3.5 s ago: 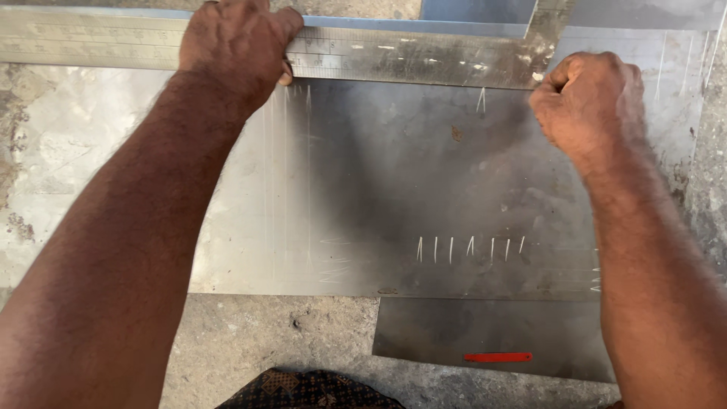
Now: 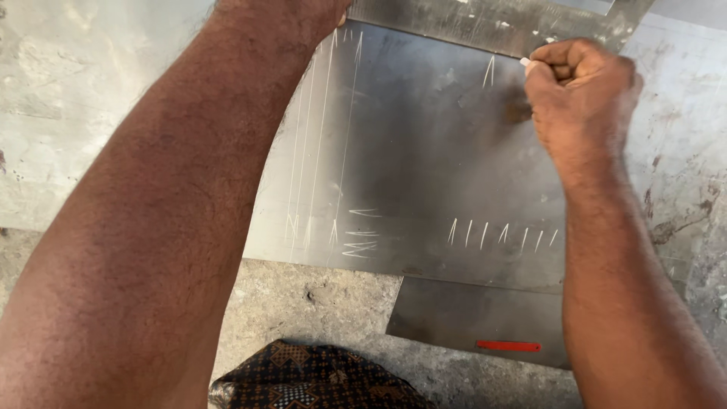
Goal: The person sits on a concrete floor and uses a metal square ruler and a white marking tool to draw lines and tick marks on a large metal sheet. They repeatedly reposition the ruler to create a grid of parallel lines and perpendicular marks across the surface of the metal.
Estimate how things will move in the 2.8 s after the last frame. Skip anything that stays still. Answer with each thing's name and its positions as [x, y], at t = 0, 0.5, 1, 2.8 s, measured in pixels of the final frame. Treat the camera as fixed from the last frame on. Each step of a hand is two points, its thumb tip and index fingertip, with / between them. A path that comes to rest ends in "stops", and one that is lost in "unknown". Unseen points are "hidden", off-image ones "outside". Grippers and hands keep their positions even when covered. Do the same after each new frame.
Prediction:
white chalk piece: [525, 62] [516, 63] [509, 70] [490, 77]
right hand: [539, 67]/[532, 63] [534, 73]/[528, 64] [517, 77]/[517, 69] [506, 82]/[502, 79]

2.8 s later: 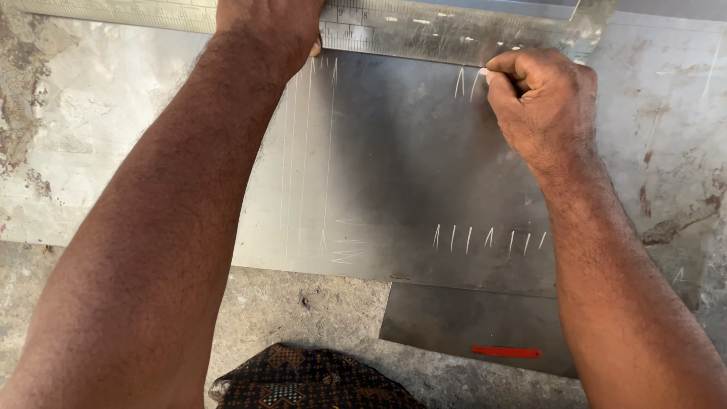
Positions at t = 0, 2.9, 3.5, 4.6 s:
metal square ruler: hidden [365, 25] [356, 31] [352, 58]
white chalk piece: [483, 72] hidden [597, 90] [550, 95]
right hand: [498, 76]/[495, 72] [520, 76]/[517, 75] [611, 99]/[605, 93] [555, 98]/[560, 97]

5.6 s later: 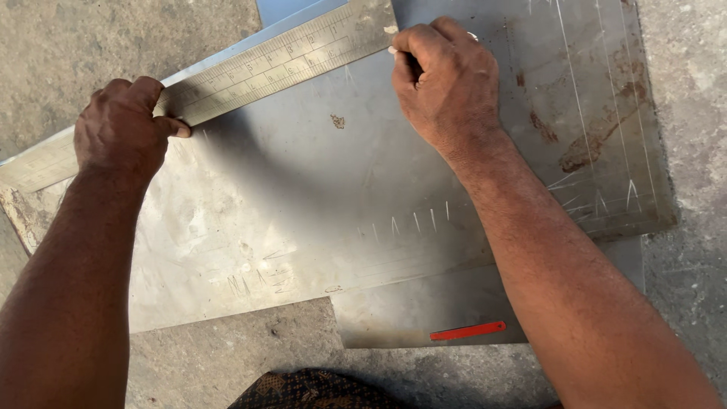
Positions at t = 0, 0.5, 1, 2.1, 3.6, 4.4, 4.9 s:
metal square ruler: [223, 86] [222, 96] [217, 77] [212, 74] [207, 75] [212, 74] [217, 73]
white chalk piece: [392, 50] [390, 54] hidden hidden [374, 43] [497, 122] [499, 126]
left hand: [188, 129]/[164, 107] [187, 133]/[162, 104] [173, 106]/[159, 95] [167, 111]/[154, 95] [153, 99]/[145, 81] [159, 102]/[147, 85] [155, 110]/[144, 99]
right hand: [401, 51]/[404, 46] [401, 57]/[400, 54] [405, 41]/[405, 46] [412, 58]/[407, 52] [386, 47]/[378, 42] [498, 121]/[509, 112] [546, 247]/[536, 227]

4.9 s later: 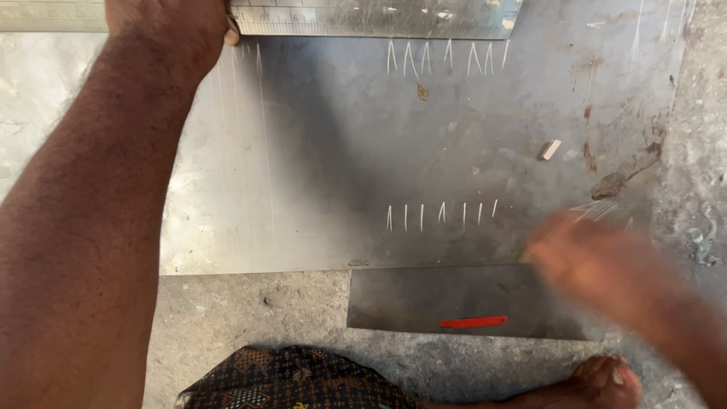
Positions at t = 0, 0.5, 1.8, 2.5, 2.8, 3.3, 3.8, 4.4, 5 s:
metal square ruler: [290, 15] [294, 37] [327, 234] [323, 233] [327, 233] [320, 239] stops
red scribing blade: [474, 323] hidden [469, 288] [470, 283] [469, 288] [470, 289] [468, 291] [474, 287] [511, 79]
left hand: [205, 23]/[195, 6] [233, 62]/[222, 6] [291, 221]/[247, 239] [304, 231]/[252, 217] [306, 230]/[255, 222] [307, 240]/[255, 236] [305, 241]/[256, 238] [303, 235]/[253, 236] [302, 237]/[253, 227]
right hand: [554, 262]/[543, 245] [489, 351]/[492, 339] [487, 293]/[486, 292] [489, 291]/[488, 289] [488, 294]/[487, 294] [486, 294]/[486, 295] [484, 295]/[482, 296] [489, 291]/[489, 291] [522, 89]/[523, 90]

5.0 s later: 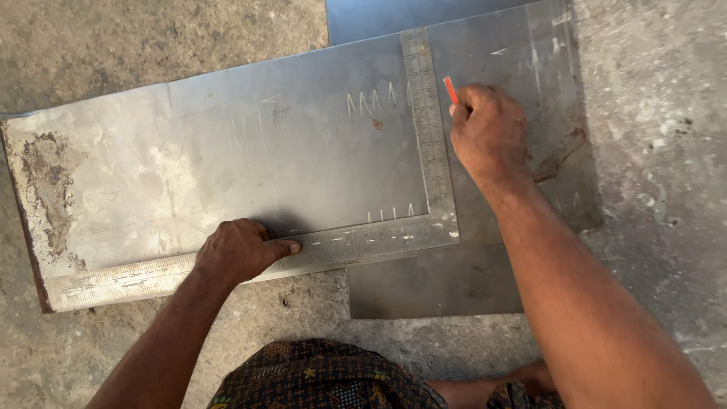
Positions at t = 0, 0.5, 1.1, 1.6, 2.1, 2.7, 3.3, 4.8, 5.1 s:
red scribing blade: [451, 92] [442, 86] [457, 210] [459, 126] [435, 281] [438, 283] [437, 275] [453, 103] [443, 94]
left hand: [300, 250]/[268, 245] [301, 252]/[269, 246] [300, 252]/[266, 249] [299, 255]/[270, 248] [290, 257]/[260, 259] [347, 250]/[312, 239] [346, 249]/[313, 253] stops
right hand: [456, 103]/[458, 102] [446, 98]/[451, 97] [462, 220]/[463, 214] [466, 137]/[466, 123] [441, 287]/[445, 279] [446, 290]/[448, 285] [446, 284]/[448, 279] [459, 115]/[461, 111] [449, 107]/[448, 96]

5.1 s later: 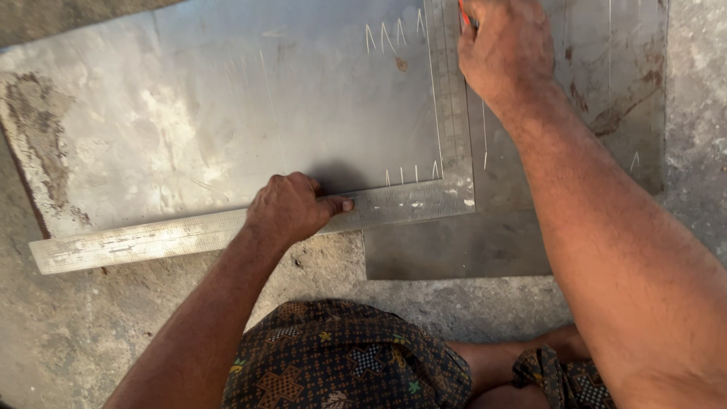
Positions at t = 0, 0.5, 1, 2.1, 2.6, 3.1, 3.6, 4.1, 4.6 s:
metal square ruler: [332, 212] [330, 213] [303, 219] [308, 221] stops
red scribing blade: [463, 15] [474, 176] hidden [429, 249] [433, 239] [431, 245] [431, 244] [430, 240] [448, 198]
left hand: [353, 208]/[320, 209] [351, 208]/[317, 215] [321, 215]/[289, 217] [328, 212]/[293, 214] [332, 214]/[297, 220] stops
right hand: [471, 33]/[470, 17] [477, 191]/[477, 176] [442, 249]/[443, 237] [437, 257]/[440, 248] [442, 248]/[445, 238] [442, 253]/[444, 246] [441, 252]/[444, 244] [442, 250]/[444, 243] [455, 205]/[462, 202]

